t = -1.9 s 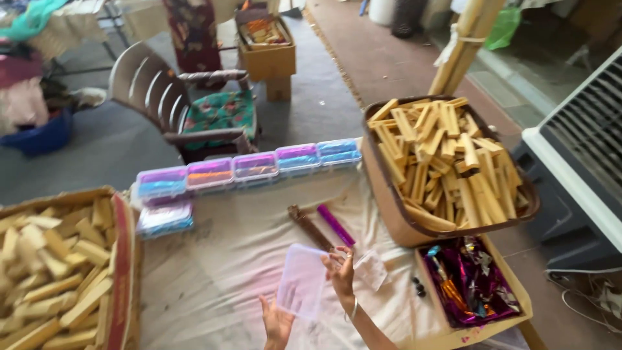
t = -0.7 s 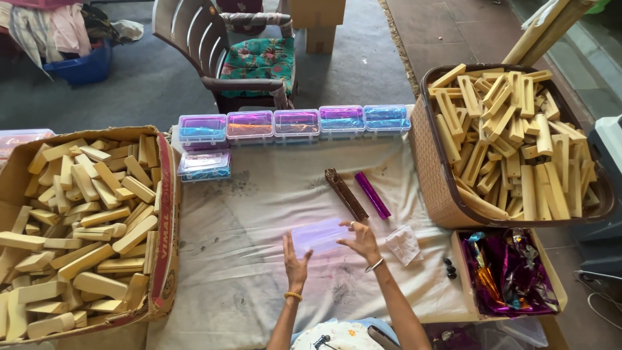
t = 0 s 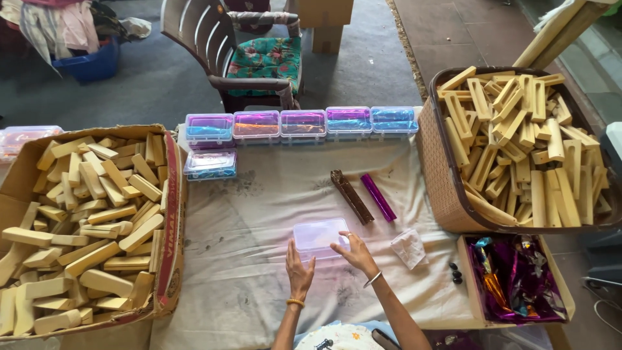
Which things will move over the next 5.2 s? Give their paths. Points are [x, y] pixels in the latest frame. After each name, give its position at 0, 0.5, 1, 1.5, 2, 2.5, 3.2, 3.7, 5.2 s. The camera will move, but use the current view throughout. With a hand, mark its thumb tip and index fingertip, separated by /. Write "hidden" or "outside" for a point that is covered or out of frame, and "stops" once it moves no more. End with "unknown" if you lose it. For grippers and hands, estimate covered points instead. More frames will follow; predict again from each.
clear plastic hinged box: [322, 240] [315, 233] [315, 227] [316, 224] [318, 225] [323, 228] [326, 223] stops
bronze foil-wrapped bar: [352, 197] [352, 197] [352, 197] [351, 194] [347, 199] [348, 217] [331, 236] [330, 231] [329, 229]
left hand: [314, 257]/[291, 239] [313, 263]/[309, 249] [317, 261]/[307, 249] [315, 261]/[308, 249] [319, 260]/[307, 243] [308, 252]/[301, 233] [308, 251]/[299, 232] [309, 250]/[301, 232] [314, 253]/[304, 236]
right hand: [331, 246]/[345, 228] [314, 222]/[330, 192] [325, 211]/[328, 200] [353, 207]/[369, 199] [347, 214]/[361, 205] [360, 226]/[366, 220] [340, 235]/[345, 233] [335, 226]/[338, 229] [332, 226]/[327, 230]

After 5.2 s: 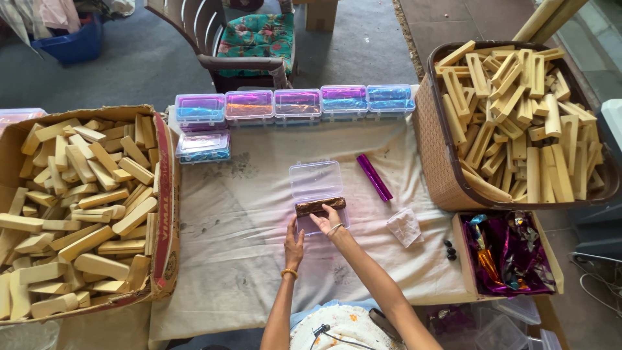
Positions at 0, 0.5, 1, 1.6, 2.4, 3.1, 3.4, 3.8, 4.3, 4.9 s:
clear plastic hinged box: [319, 203] [325, 197] [342, 178] [341, 171] [333, 179] [329, 179] [333, 176] [334, 178] [330, 190] [330, 199]
purple foil-wrapped bar: [374, 178] [374, 178] [374, 170] [361, 174] [323, 217] stops
left hand: [304, 229]/[294, 213] [304, 229]/[294, 212] [304, 224]/[294, 208] [304, 226]/[295, 209] [308, 222]/[299, 207] [308, 223]/[300, 208] [308, 224]/[299, 209] [308, 225]/[298, 209] [301, 223]/[295, 211] [294, 217]/[295, 212]
right hand: [323, 204]/[319, 208] [337, 201]/[334, 203] [375, 174]/[383, 171] [359, 182]/[364, 180] [332, 221]/[332, 209] [333, 224]/[330, 209] [345, 216]/[340, 208] [338, 199]/[344, 189] [370, 178]/[352, 178] [342, 212]/[348, 206]

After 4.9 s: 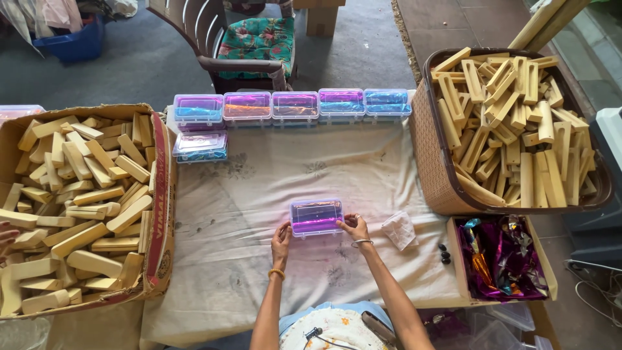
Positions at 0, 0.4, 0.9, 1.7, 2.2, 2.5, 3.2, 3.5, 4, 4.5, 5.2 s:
clear plastic hinged box: [317, 218] [317, 217] [318, 212] [266, 182] [190, 153] [192, 151] [198, 137] stops
bronze foil-wrapped bar: [317, 211] [317, 211] [319, 204] [268, 173] [188, 147] [192, 145] [197, 133] stops
purple foil-wrapped bar: [317, 226] [317, 226] [320, 220] [264, 189] [190, 160] [192, 158] [197, 144] stops
slotted wooden block: hidden hidden hidden hidden hidden hidden hidden hidden hidden [436, 117] [526, 150]
left hand: [289, 225]/[289, 220] [300, 232]/[290, 221] [309, 227]/[290, 215] [263, 194]/[260, 192] [192, 151]/[188, 159] [198, 156]/[186, 162] [280, 226]/[265, 213] [291, 233]/[272, 218] [302, 239]/[288, 221] [309, 243]/[295, 223] [332, 240]/[323, 219]
right hand: [337, 221]/[344, 215] [337, 225]/[344, 220] [341, 225]/[342, 223] [339, 233]/[338, 233] [340, 236]/[340, 236] [342, 236]/[342, 236] [341, 228]/[341, 227] [357, 181]/[357, 172] [397, 116]/[409, 107] [429, 127]/[445, 122] [503, 135]/[501, 139]

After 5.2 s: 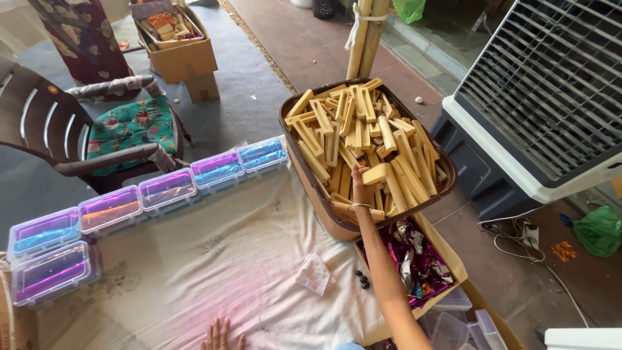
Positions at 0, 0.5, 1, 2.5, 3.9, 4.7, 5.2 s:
small white cloth: [314, 274] [314, 274] [314, 274] [314, 274] [228, 291] [233, 304] [205, 312]
slotted wooden block: [376, 174] [332, 169] [325, 166] [214, 317] [207, 326] [202, 331] [187, 328]
wooden block with holes: hidden hidden [348, 150] [236, 279] [193, 290] stops
left hand: [244, 328]/[225, 311] [250, 336]/[230, 319] [248, 330]/[227, 314] [232, 348]/[208, 335] [201, 342]/[190, 334] [203, 329]/[192, 314] [178, 333]/[176, 320]
right hand: [353, 167]/[355, 170] [348, 154]/[352, 143] [350, 161]/[345, 143] [245, 283]/[259, 267] [222, 313]/[216, 306] [224, 312]/[226, 309] [194, 337]/[195, 326]

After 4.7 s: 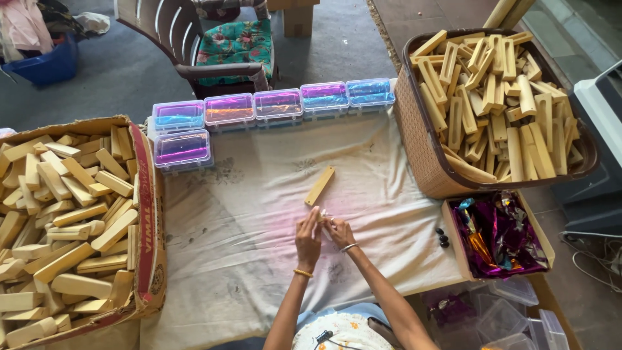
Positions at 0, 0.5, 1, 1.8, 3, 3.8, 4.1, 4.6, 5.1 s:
small white cloth: [324, 218] [315, 212] [317, 216] [302, 214] [313, 211] [317, 215] [326, 206] [312, 219] [307, 211]
slotted wooden block: [319, 224] [310, 216] [312, 217] [296, 214] [300, 216] [306, 215] stops
left hand: [319, 222]/[315, 207] [303, 218]/[303, 207] [305, 219]/[304, 205] [289, 215]/[286, 203] [289, 214]/[286, 203] [299, 215]/[297, 203] [297, 215]/[298, 203] [298, 217]/[297, 210] [302, 219]/[301, 211]
right hand: [324, 219]/[322, 218] [317, 224]/[313, 218] [320, 223]/[319, 226] [315, 216]/[306, 205] [310, 217]/[311, 210] [314, 227]/[317, 212] [322, 213]/[328, 207] [312, 222]/[306, 207] [311, 218]/[310, 207]

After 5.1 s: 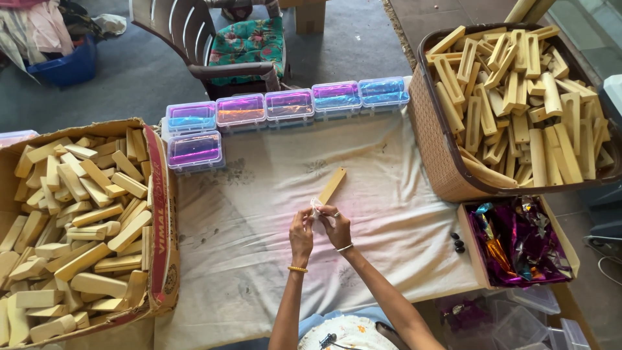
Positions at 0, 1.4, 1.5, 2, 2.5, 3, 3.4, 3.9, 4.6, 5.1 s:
small white cloth: [317, 209] [321, 217] [325, 220] [323, 215] [320, 211] [319, 211] [321, 214] stops

